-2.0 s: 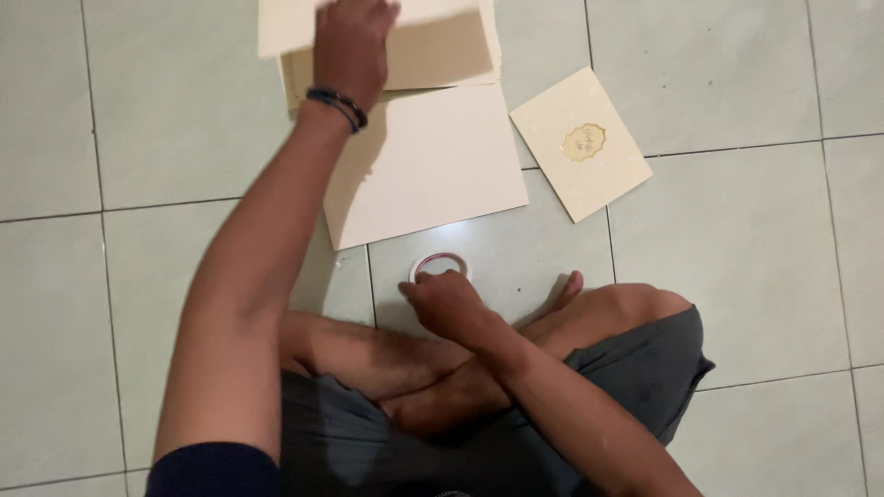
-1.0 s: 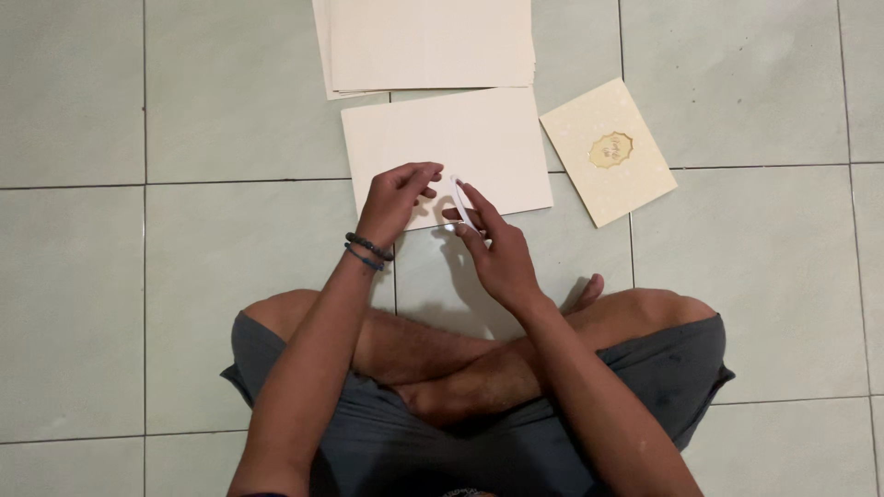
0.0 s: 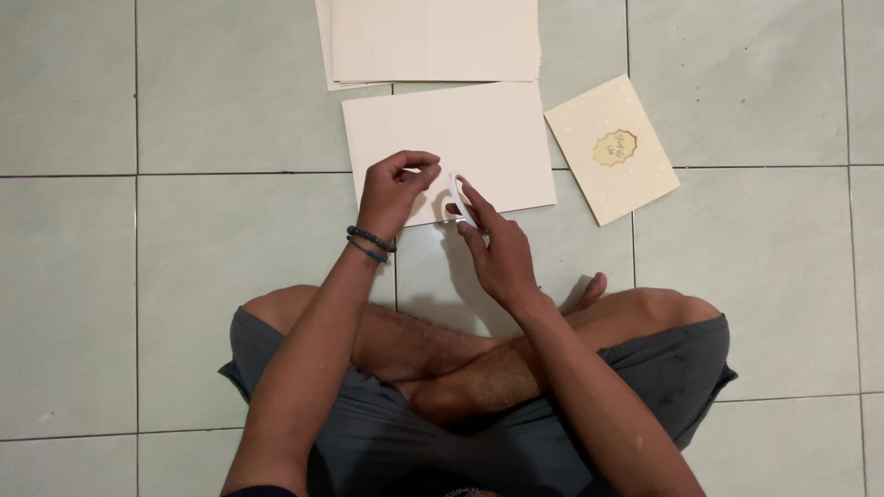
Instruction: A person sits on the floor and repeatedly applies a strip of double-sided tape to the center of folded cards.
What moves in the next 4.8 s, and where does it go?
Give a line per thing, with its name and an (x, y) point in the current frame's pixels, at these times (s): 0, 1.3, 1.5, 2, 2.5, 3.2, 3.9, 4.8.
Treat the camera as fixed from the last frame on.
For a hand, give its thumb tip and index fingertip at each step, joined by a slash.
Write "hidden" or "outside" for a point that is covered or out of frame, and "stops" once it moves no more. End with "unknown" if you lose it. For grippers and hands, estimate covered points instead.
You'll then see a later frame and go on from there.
white double-sided tape roll: (466, 206) (464, 207) (466, 203) (469, 204) (468, 208) (506, 241) (498, 250) (498, 254)
left hand: (440, 172)/(440, 162) (447, 182)/(445, 175) (444, 184)/(445, 176) (451, 181)/(449, 175) (453, 180)/(451, 175) (435, 107)/(436, 108) (429, 96)/(439, 96) (431, 100)/(438, 102)
right hand: (461, 225)/(462, 179) (460, 221)/(469, 179) (463, 218)/(471, 180) (467, 217)/(475, 181) (466, 220)/(471, 185) (481, 251)/(474, 231) (475, 247)/(466, 224) (471, 253)/(466, 228)

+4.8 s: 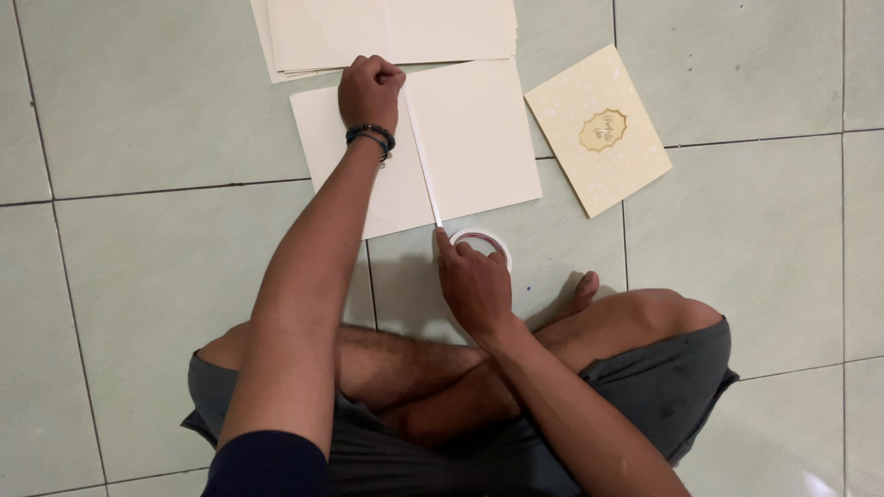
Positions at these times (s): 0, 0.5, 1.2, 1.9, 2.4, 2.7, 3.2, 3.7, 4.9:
white double-sided tape roll: (479, 257) (478, 258) (477, 255) (478, 255) (476, 255) (473, 257) (469, 262) (432, 285) (433, 282)
cream unfolded card: (418, 144) (418, 144) (418, 144) (418, 144) (418, 144) (418, 144) (418, 144) (418, 144) outside
left hand: (391, 83)/(399, 85) (398, 80)/(400, 81) (423, 150)/(401, 82) (424, 150)/(402, 84) (428, 193)/(414, 133) (436, 215)/(414, 134) (439, 223)/(413, 134) (436, 221)/(417, 144) outside
right hand: (451, 257)/(443, 231) (449, 259)/(442, 232) (442, 261)/(440, 231) (446, 261)/(440, 232) (442, 263)/(439, 231) (438, 267)/(433, 236) (436, 268)/(429, 250) (410, 305)/(394, 292) (403, 304)/(393, 296)

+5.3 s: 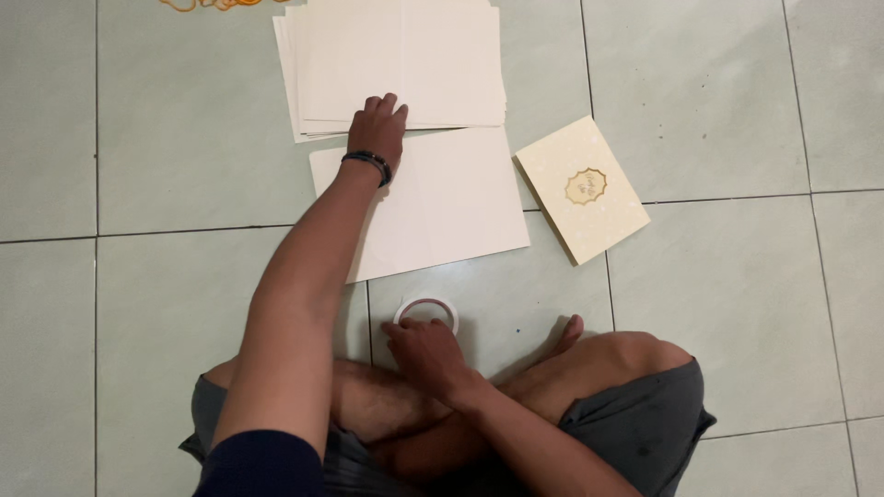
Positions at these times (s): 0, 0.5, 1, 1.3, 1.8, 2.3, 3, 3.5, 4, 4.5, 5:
white double-sided tape roll: (425, 322) (425, 321) (424, 314) (431, 293) (464, 272) (456, 276) (482, 282) (469, 300) stops
cream unfolded card: (402, 59) (393, 108) stops
left hand: (394, 130)/(405, 113) (418, 152)/(410, 137) (411, 153)/(408, 139) (399, 209)/(403, 198) (439, 242)/(441, 225) (437, 245)/(435, 235) (417, 168)/(415, 166) (401, 153)/(410, 157) (404, 154)/(410, 157) (405, 154)/(410, 158) (417, 169)/(407, 170)
right hand: (395, 341)/(387, 329) (393, 342)/(385, 328) (397, 332)/(383, 311) (446, 292)/(438, 254) (459, 298)/(463, 253) (448, 301)/(445, 260) (451, 294)/(448, 268) (449, 301)/(436, 283) (454, 307)/(442, 283) stops

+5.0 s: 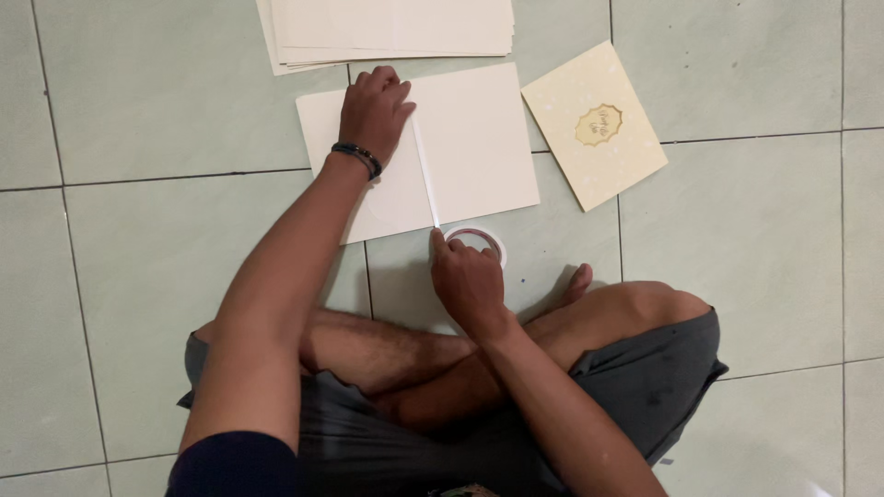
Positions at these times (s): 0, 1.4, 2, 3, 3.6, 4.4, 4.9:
white double-sided tape roll: (474, 253) (473, 252) (470, 254) (433, 275) (423, 281) stops
cream unfolded card: (420, 150) (420, 150) (420, 150) (420, 150) (420, 149) (409, 51) outside
left hand: (410, 105)/(400, 106) (433, 200)/(415, 134) (439, 223)/(414, 133) (439, 228)/(413, 139) (426, 229)/(423, 195) unknown
right hand: (452, 258)/(441, 232) (439, 263)/(435, 237) (440, 264)/(434, 237) (405, 281)/(401, 283) (397, 314)/(396, 303) (403, 308)/(398, 309) (397, 305)/(390, 299)

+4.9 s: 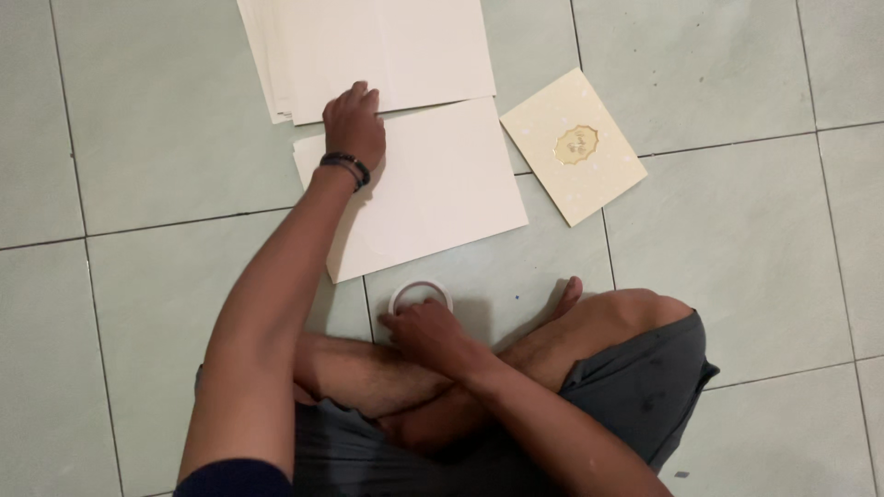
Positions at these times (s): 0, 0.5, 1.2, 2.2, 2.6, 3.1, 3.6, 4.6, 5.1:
white double-sided tape roll: (420, 305) (434, 240) (431, 241) (417, 251) (417, 250) (421, 250) (454, 260) (470, 286) (469, 287)
cream unfolded card: (385, 41) (354, 93) stops
left hand: (371, 121)/(381, 98) (403, 198)/(411, 185) (411, 206)/(411, 199) (379, 209)/(384, 189) (395, 220)/(398, 212) (398, 221)/(400, 212) (393, 144)/(391, 142) (385, 136)/(393, 137) (386, 136)/(391, 136)
right hand: (397, 333)/(391, 327) (424, 260)/(439, 211) (421, 260)/(427, 215) (412, 267)/(411, 227) (411, 265)/(411, 229) (413, 262)/(415, 230) (431, 269)/(426, 246) (447, 288)/(436, 261) (451, 292)/(435, 264)

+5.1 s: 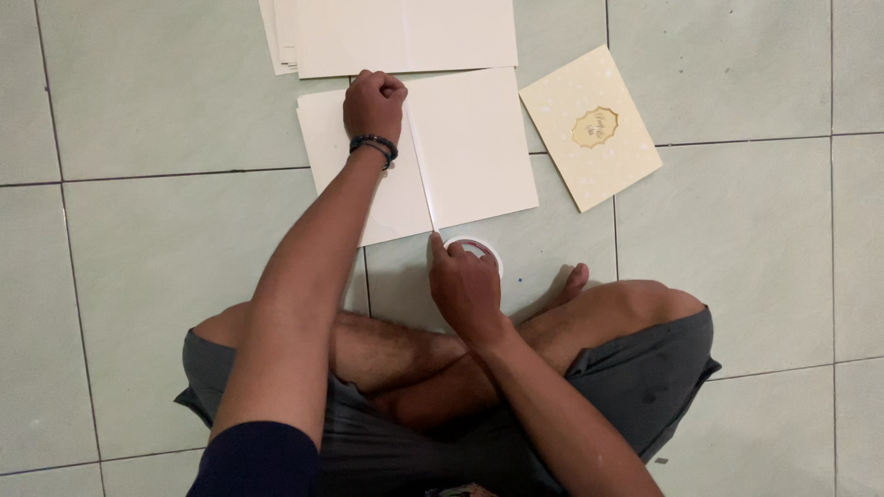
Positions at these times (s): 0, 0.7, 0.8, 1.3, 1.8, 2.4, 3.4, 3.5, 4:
white double-sided tape roll: (472, 261) (471, 261) (471, 261) (473, 258) (473, 256) (469, 259) (456, 267) (431, 275) (417, 287)
left hand: (394, 94)/(400, 95) (423, 151)/(403, 97) (424, 161)/(403, 94) (424, 166)/(402, 94) (426, 166)/(402, 95) (433, 213)/(416, 151) (439, 228)/(415, 149) (439, 228)/(415, 149) (422, 236)/(424, 188)
right hand: (453, 265)/(439, 234) (450, 261)/(438, 235) (451, 261)/(439, 236) (453, 261)/(439, 236) (449, 261)/(439, 236) (437, 268)/(435, 241) (415, 273)/(410, 260) (400, 287)/(392, 274) (389, 310)/(386, 303)

